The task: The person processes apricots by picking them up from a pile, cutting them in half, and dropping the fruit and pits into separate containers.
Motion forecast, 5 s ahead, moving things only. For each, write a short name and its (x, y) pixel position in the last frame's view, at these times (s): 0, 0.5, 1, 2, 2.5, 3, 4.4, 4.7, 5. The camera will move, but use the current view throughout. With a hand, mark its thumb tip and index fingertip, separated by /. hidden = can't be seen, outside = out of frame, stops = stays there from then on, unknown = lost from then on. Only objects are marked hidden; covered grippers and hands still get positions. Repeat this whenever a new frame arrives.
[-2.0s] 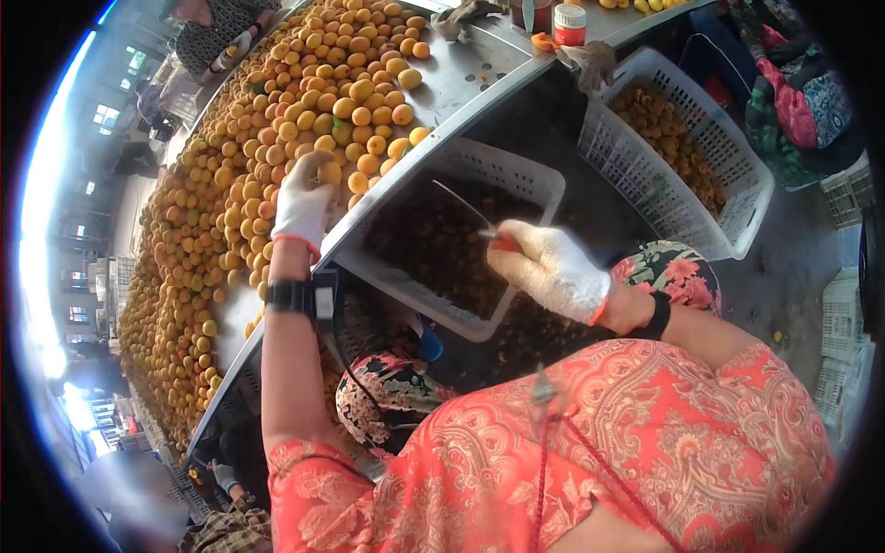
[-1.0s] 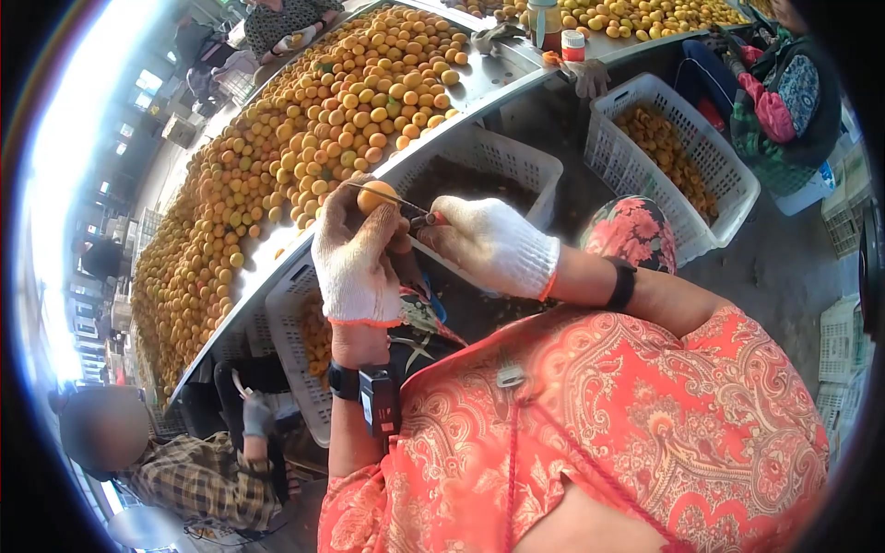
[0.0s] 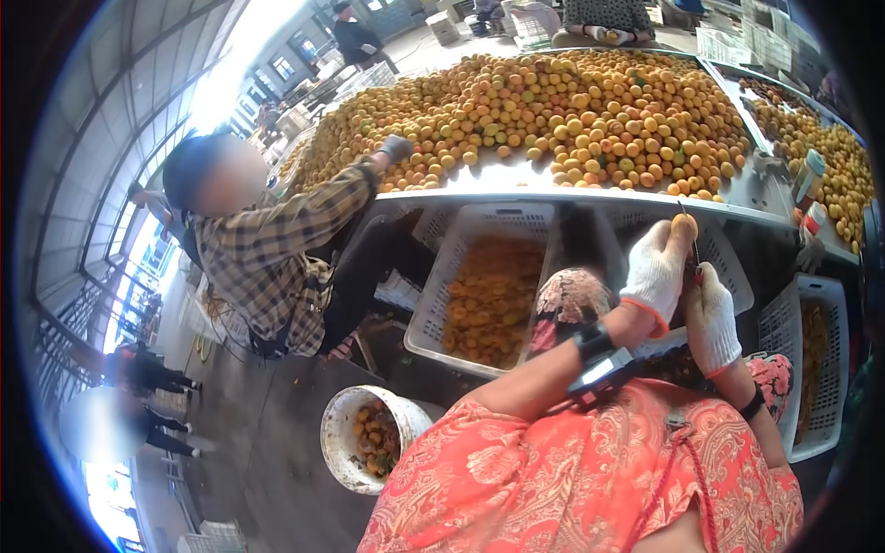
red-handled curved knife: (696, 260) (682, 247) (683, 209) (658, 236) (656, 255) (711, 247) (695, 250) (726, 243) (680, 256)
orange apricot: (684, 227) (670, 227) (648, 244) hidden hidden hidden (684, 280) (665, 268) hidden
left hand: (685, 220)/(692, 233) (663, 220)/(677, 234) (653, 248)/(664, 244) (636, 247)/(656, 260) (659, 258)/(672, 267) (680, 243)/(683, 269) (689, 270)/(695, 277) (666, 246)/(677, 255) (668, 251)/(673, 255)
right hand: (692, 278)/(690, 284) (680, 273)/(679, 273) (676, 233)/(676, 210) (646, 245)/(658, 244) (657, 280)/(675, 267) (705, 263)/(706, 266) (696, 277)/(699, 267) (710, 254)/(720, 245) (684, 279)/(686, 263)

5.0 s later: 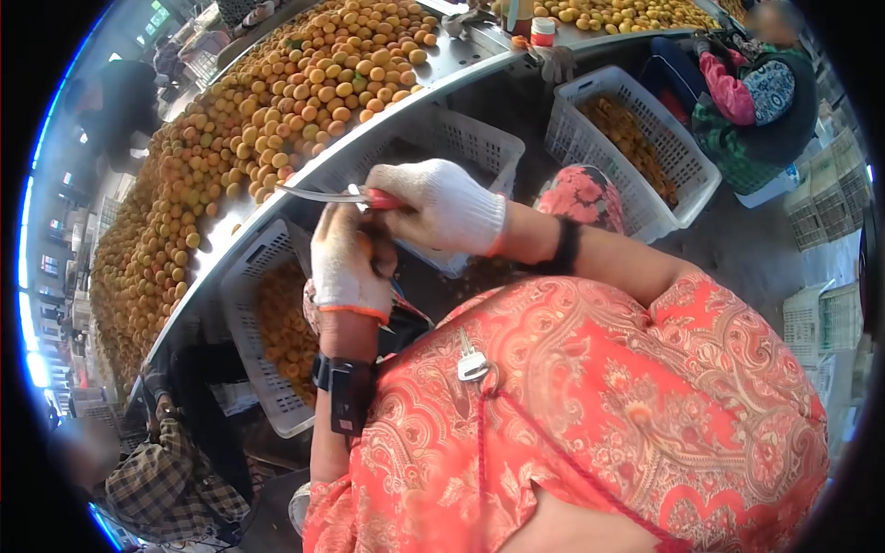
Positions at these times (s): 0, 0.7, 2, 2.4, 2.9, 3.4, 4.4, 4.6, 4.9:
red-handled curved knife: (359, 198) (435, 144) (401, 156) (406, 172) (400, 183) (415, 185) (400, 195) (394, 191) (394, 188)
orange apricot: hidden hidden (345, 141) (343, 151) (351, 156) (356, 156) (359, 172) stops
left hand: (351, 201)/(361, 199) (220, 239)/(219, 226) (350, 150)/(342, 118) (355, 157)/(341, 137) (362, 158)/(346, 147) (330, 147)/(354, 134) (354, 163)/(375, 164) (325, 166)/(364, 164) (343, 172)/(362, 165)
right hand: (383, 215)/(372, 198) (434, 162)/(439, 157) (403, 178)/(416, 178) (404, 197)/(424, 193) (404, 209)/(421, 203) (418, 210)/(428, 195) (401, 211)/(404, 202) (397, 211)/(397, 203) (400, 210)/(414, 218)

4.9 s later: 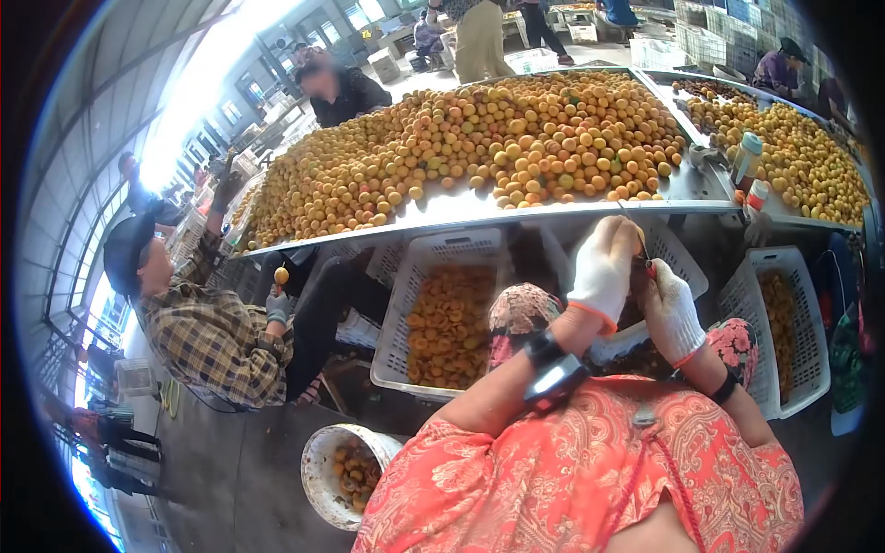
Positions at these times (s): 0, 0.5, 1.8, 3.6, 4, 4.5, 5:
red-handled curved knife: (646, 259) hidden (644, 226) (619, 272) (664, 214) (659, 236) (648, 243)
orange apricot: (632, 236) hidden hidden hidden (649, 267) (647, 249) (624, 267)
left hand: (627, 228)/(636, 232) (649, 242)/(656, 227) (628, 234)/(654, 238) (627, 264)/(643, 297) (641, 248)/(650, 284) (647, 266)/(643, 280) (609, 250)/(624, 252)
right hand: (643, 274)/(645, 284) (670, 240)/(666, 248) (640, 239)/(647, 235) (624, 279)/(633, 271) (651, 226)/(649, 236) (650, 250)/(654, 251) (636, 256)/(647, 241)

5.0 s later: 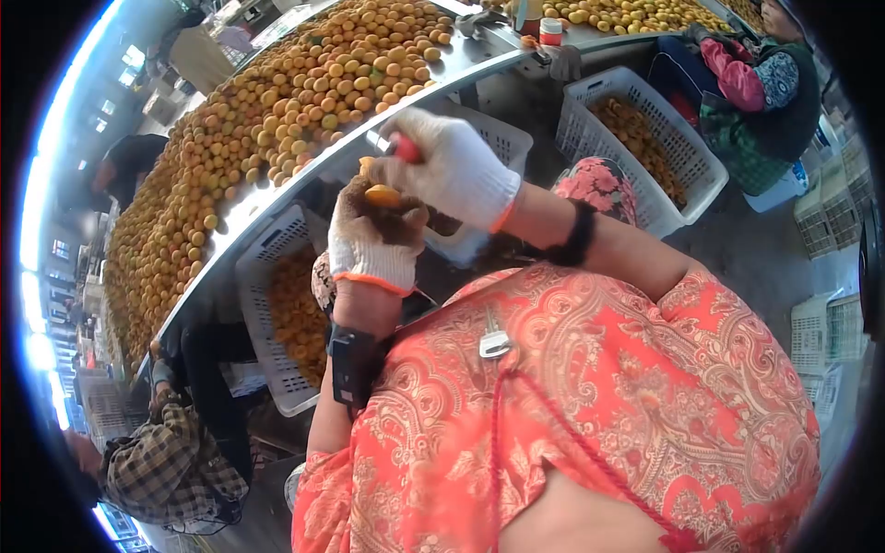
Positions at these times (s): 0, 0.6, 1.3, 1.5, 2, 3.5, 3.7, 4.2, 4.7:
red-handled curved knife: (387, 144) (484, 43) (472, 42) (466, 48) (482, 47) (491, 69) (460, 75) (377, 99) (343, 169)
orange apricot: (379, 185) (416, 191) (422, 195) (421, 196) (430, 195) (433, 181) (430, 182) (378, 236) (350, 238)
left hand: (358, 176)/(375, 167) (410, 173)/(418, 155) (431, 172)/(431, 168) (433, 173)/(432, 175) (438, 171)/(450, 171) (457, 190)/(450, 167) (459, 190)/(454, 173) (355, 208)/(383, 208) (317, 219)/(353, 224)
right hand: (377, 167)/(388, 142) (423, 40)/(410, 84) (413, 49)/(413, 99) (409, 66)/(407, 103) (435, 47)/(443, 91) (453, 61)/(460, 89) (439, 75)/(454, 101) (356, 91)/(383, 128) (333, 206)/(324, 194)

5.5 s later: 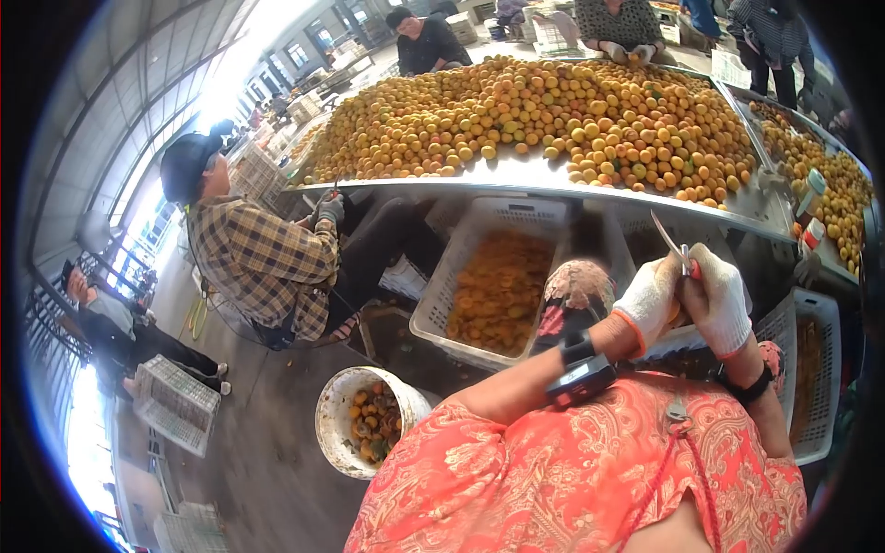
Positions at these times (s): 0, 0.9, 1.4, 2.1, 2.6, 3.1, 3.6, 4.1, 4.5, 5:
red-handled curved knife: (686, 263) (720, 243) (706, 244) (700, 236) (727, 258) (722, 278) (727, 279) (728, 249) (722, 252) (726, 258)
orange apricot: (676, 297) (686, 271) (691, 277) (626, 245) hidden hidden hidden hidden hidden hidden
left hand: (678, 250)/(691, 271) (684, 236)/(696, 259) (693, 252)/(702, 257) (626, 224)/(632, 228) (514, 142)/(514, 142) (671, 180)/(673, 174) (672, 185)/(673, 172) (710, 212)/(711, 194) (714, 230)/(717, 198) (719, 237)/(716, 206)
right hand: (687, 280)/(694, 275) (713, 260)/(716, 256) (702, 261)/(698, 268) (689, 248)/(700, 254) (717, 268)/(721, 271) (718, 285)/(720, 290) (724, 286)/(724, 292) (724, 256)/(723, 264) (715, 261)/(717, 267) (718, 268)/(720, 275)

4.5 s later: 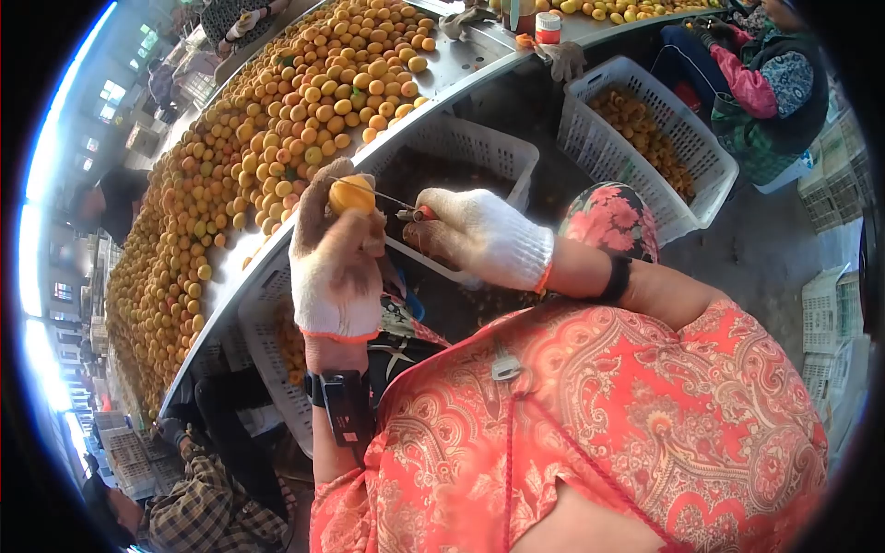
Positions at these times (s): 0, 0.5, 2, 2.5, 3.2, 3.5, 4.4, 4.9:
red-handled curved knife: (415, 212) (418, 229) hidden hidden hidden hidden (441, 177) (361, 208)
orange apricot: (351, 196) (353, 215) hidden hidden hidden hidden hidden (337, 265)
left hand: (368, 221)/(347, 164) (377, 231)/(347, 185) (345, 272)/(331, 244) (293, 313)/(293, 308) (277, 279)/(279, 277) (280, 280)/(283, 278) (305, 294)/(299, 279) (342, 283)/(325, 237)
right hand: (411, 239)/(428, 230) (416, 262)/(434, 248) (505, 153)/(511, 139) (486, 154)/(489, 149) (494, 173)/(498, 173) (496, 174)/(500, 175) (450, 191)/(457, 189) (359, 243)/(353, 243)

